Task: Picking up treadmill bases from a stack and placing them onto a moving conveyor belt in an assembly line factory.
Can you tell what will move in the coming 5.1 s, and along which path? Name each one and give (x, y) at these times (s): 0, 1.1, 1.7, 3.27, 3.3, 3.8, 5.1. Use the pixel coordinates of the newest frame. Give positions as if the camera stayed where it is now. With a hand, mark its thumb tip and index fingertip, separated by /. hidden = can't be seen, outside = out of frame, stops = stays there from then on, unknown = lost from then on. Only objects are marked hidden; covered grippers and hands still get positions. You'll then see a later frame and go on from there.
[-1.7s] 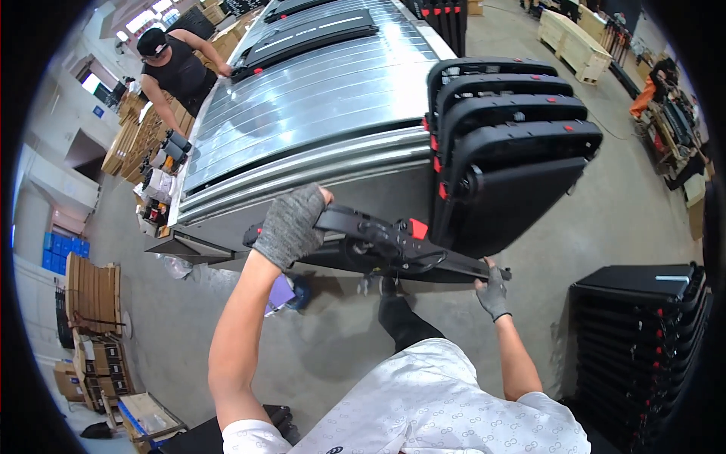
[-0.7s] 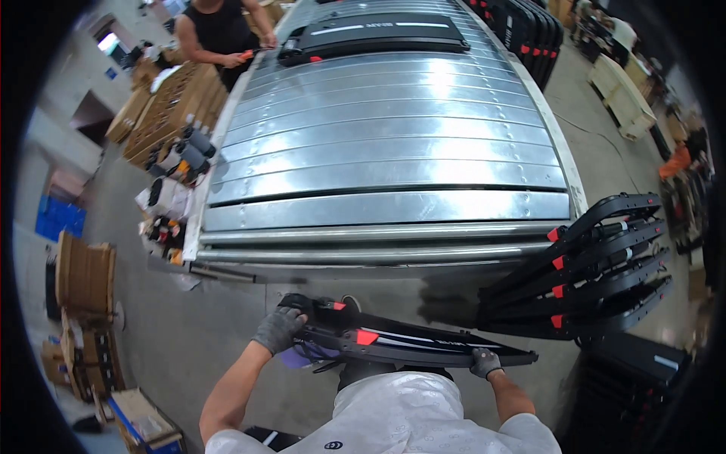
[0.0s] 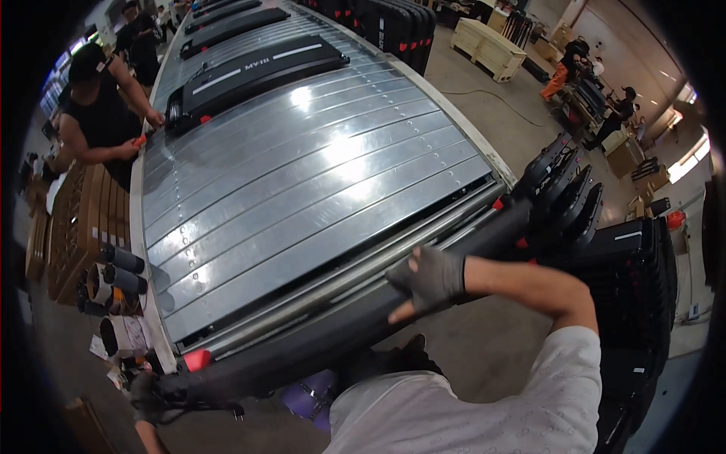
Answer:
black treadmill base: (346, 323) (327, 257) (326, 254) (303, 258) (302, 260) (305, 251) (309, 250)
left hand: (155, 376)/(155, 372) (295, 344)/(314, 339) (284, 329)/(299, 323) (304, 315)/(319, 318) (303, 314)/(319, 317) (298, 304)/(312, 306) (302, 300)/(307, 299)
right hand: (400, 317)/(405, 278) (444, 275)/(432, 279) (433, 259)/(422, 268) (430, 252)/(414, 258) (430, 252)/(414, 258) (428, 247)/(413, 252) (419, 243)/(406, 245)

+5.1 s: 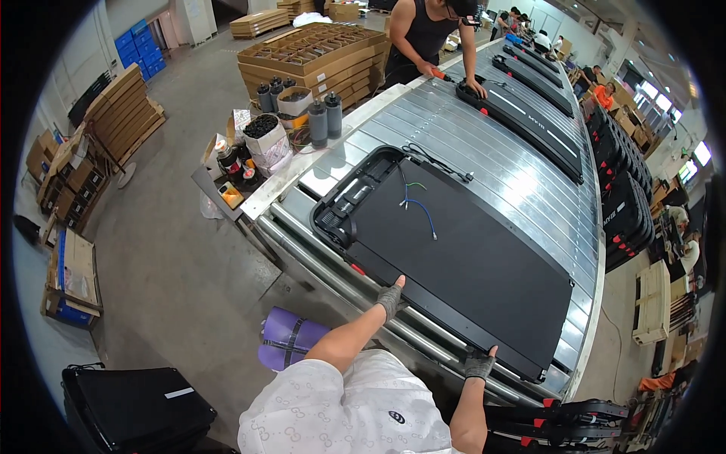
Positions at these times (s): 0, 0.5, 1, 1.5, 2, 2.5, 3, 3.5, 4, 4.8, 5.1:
black treadmill base: (451, 257) (451, 258) (579, 317) stops
black treadmill base: (544, 444) (544, 444) (544, 444) (544, 444) (543, 453) (542, 444) (538, 449) outside outside outside outside
black treadmill base: (556, 429) (556, 429) (556, 429) (556, 429) (556, 429) (556, 429) (556, 429) (556, 429) (556, 431) (578, 427) (564, 449)
left hand: (403, 275)/(401, 282) (406, 279)/(402, 287) (426, 357)/(418, 362) (455, 418)/(451, 413) outside outside outside outside outside outside outside
right hand: (499, 345)/(489, 338) (497, 352)/(486, 345) (415, 442)/(415, 447) (429, 451)/(424, 448) outside outside outside outside (603, 440)/(598, 443) (622, 437)/(623, 430) outside/(608, 450)

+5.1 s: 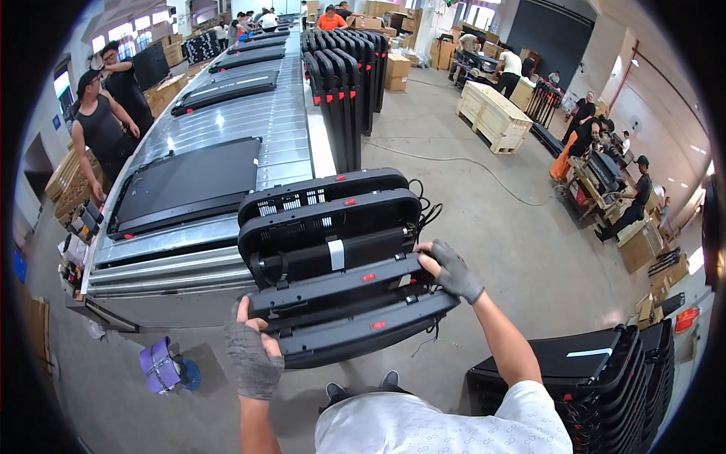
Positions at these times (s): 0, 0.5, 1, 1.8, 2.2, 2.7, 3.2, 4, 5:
black treadmill base: (363, 337) (400, 371) (375, 368) (369, 345) (425, 360) (439, 357) (429, 344) (414, 324) (359, 312)
black treadmill base: (340, 293) (366, 335) (355, 331) (350, 306) (367, 336) (403, 329) (432, 329) (379, 295) (330, 260)
black treadmill base: (329, 238) (336, 255) (332, 246) (337, 268) (353, 291) (357, 303) (393, 306) (351, 264) (328, 218)
left hand: (261, 340)/(260, 324) (276, 385)/(269, 367) (262, 371)/(263, 367) (256, 351)/(261, 348) (271, 382)/(268, 373) (263, 390)/(262, 384) (275, 408)/(274, 401) (239, 351)/(245, 346) (248, 282)/(249, 278)
right hand: (424, 255)/(420, 249) (395, 216)/(389, 223) (413, 247)/(417, 245) (409, 226)/(410, 225) (383, 201)/(376, 210) (382, 198)/(376, 206) (389, 195)/(377, 200) (391, 227)/(397, 227) (538, 206)/(521, 205)

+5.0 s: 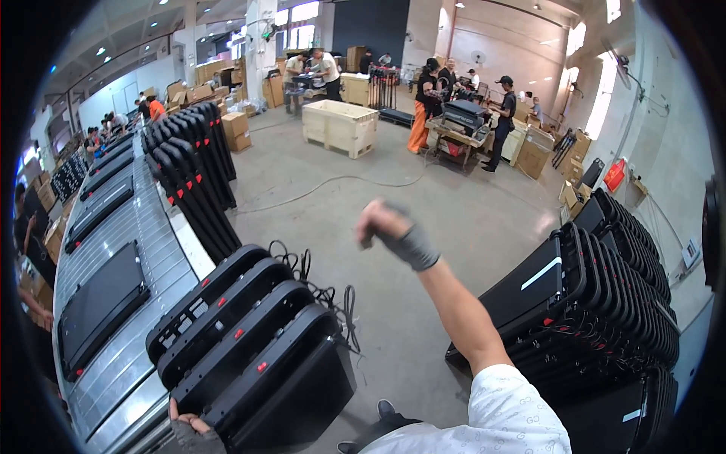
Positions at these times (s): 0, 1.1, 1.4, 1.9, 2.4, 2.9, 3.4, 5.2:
black treadmill base: (289, 392) (298, 376) (309, 382) (282, 421) outside outside outside (106, 403)
left hand: (188, 418)/(189, 413) (319, 317)/(315, 304) (320, 316)/(314, 310) (309, 370)/(303, 359) outside outside outside unknown
right hand: (377, 213)/(361, 221) (367, 276)/(366, 267) (332, 335)/(336, 312) (354, 362)/(371, 350) outside outside/(314, 453) (304, 452)/(303, 438) (103, 400)/(106, 396)

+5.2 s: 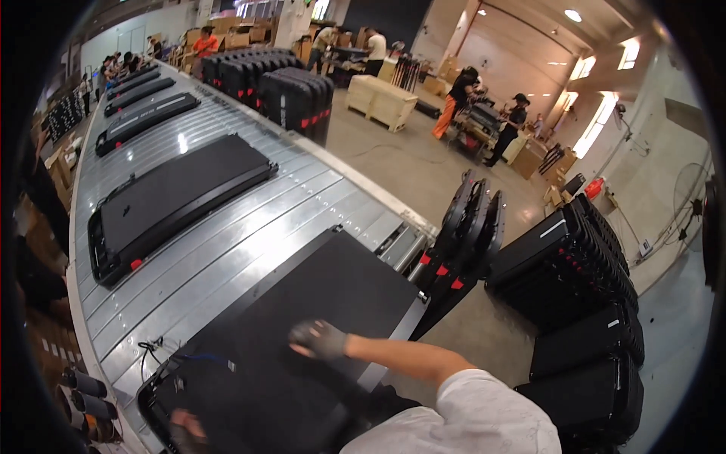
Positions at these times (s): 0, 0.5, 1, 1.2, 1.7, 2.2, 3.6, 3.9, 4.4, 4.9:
black treadmill base: (289, 358) (287, 346) (290, 339) (299, 342) (280, 338) (289, 337) (292, 313) (294, 308) (292, 306) (278, 324)
left hand: (185, 433)/(178, 427) outside/(284, 441) outside/(260, 445) outside/(265, 440) (246, 446)/(259, 430) (276, 442)/(280, 429) (232, 421)/(238, 415) (231, 409)/(238, 406) (229, 409)/(237, 410) outside
right hand: (290, 352)/(293, 344) (405, 316)/(390, 330) (385, 308)/(373, 322) (388, 316)/(379, 328) (372, 300)/(369, 316) (398, 296)/(388, 311) (391, 296)/(385, 316) stops

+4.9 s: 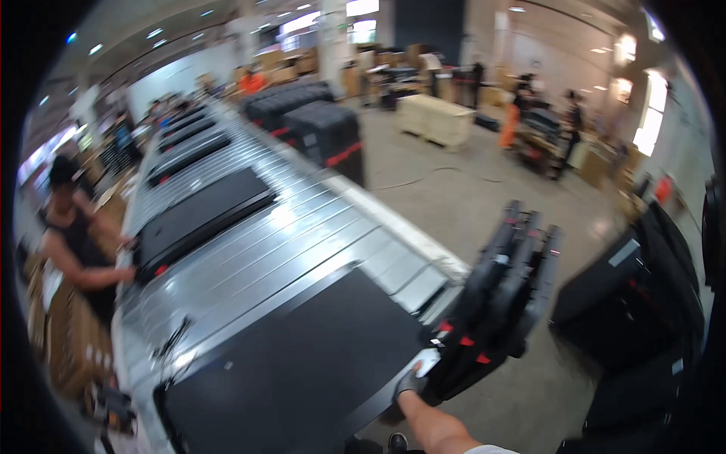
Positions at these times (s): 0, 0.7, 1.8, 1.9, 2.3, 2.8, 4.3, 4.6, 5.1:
black treadmill base: (295, 369) (290, 372) (284, 380) (295, 377) (287, 380) (292, 368) (294, 365) (292, 369) (291, 379)
left hand: outside outside outside outside outside outside outside (250, 453)/outside outside
right hand: (418, 361)/(417, 377) (422, 358)/(421, 376) (430, 353)/(417, 368) (435, 352)/(424, 367) (427, 354)/(420, 371) (423, 358)/(423, 375) (425, 358)/(425, 375) (422, 358)/(423, 376) (427, 355)/(424, 372)

